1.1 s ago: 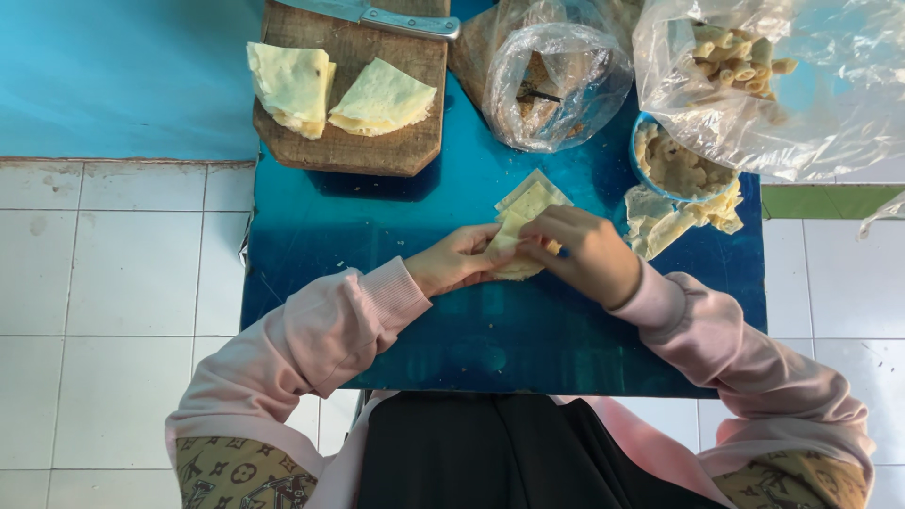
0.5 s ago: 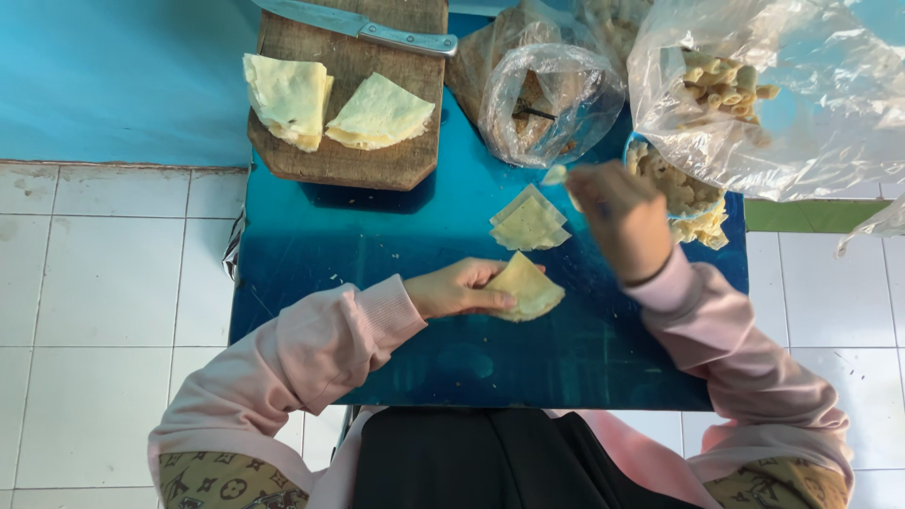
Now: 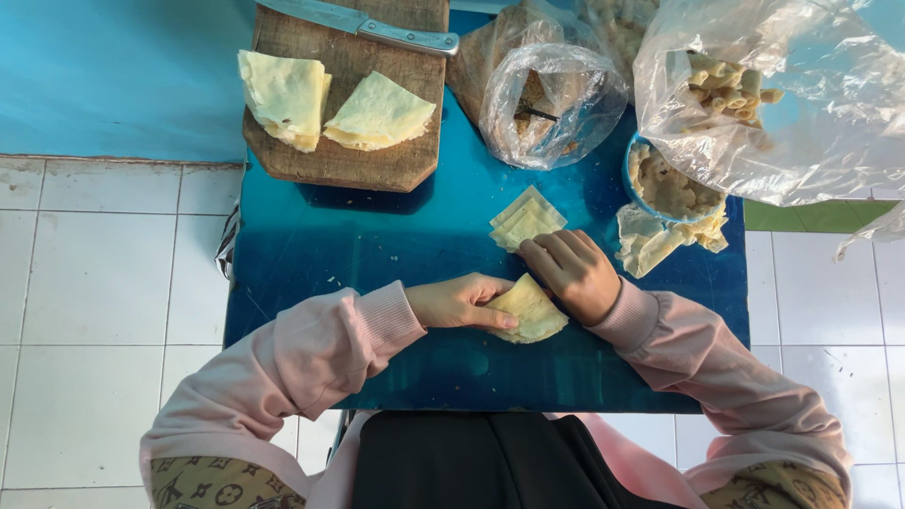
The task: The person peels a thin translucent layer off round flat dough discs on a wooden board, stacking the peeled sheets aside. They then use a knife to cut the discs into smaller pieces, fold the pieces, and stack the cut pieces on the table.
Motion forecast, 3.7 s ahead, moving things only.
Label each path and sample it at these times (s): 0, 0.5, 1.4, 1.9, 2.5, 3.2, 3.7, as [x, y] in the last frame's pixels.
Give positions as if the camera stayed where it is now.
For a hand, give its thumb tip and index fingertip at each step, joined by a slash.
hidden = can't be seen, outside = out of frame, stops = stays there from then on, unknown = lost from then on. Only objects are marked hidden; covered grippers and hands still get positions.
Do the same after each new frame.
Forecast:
stack of yellow dough wedges: [527, 312] [526, 311] [506, 271] [512, 276] [520, 299] [520, 315] [519, 314]
thin translucent dough sheet: hidden hidden hidden [503, 257] [507, 278] [523, 244] [524, 248]
left hand: [512, 324]/[536, 307] [511, 323]/[540, 300] [487, 250]/[511, 257] [501, 296]/[521, 256] [511, 313]/[526, 284] [513, 337]/[525, 318] [513, 335]/[538, 304]
right hand: [531, 267]/[525, 246] [512, 255]/[526, 244] [556, 276]/[555, 261] [536, 276]/[533, 262] [532, 296]/[528, 282] [551, 275]/[539, 255] [542, 290]/[534, 262]

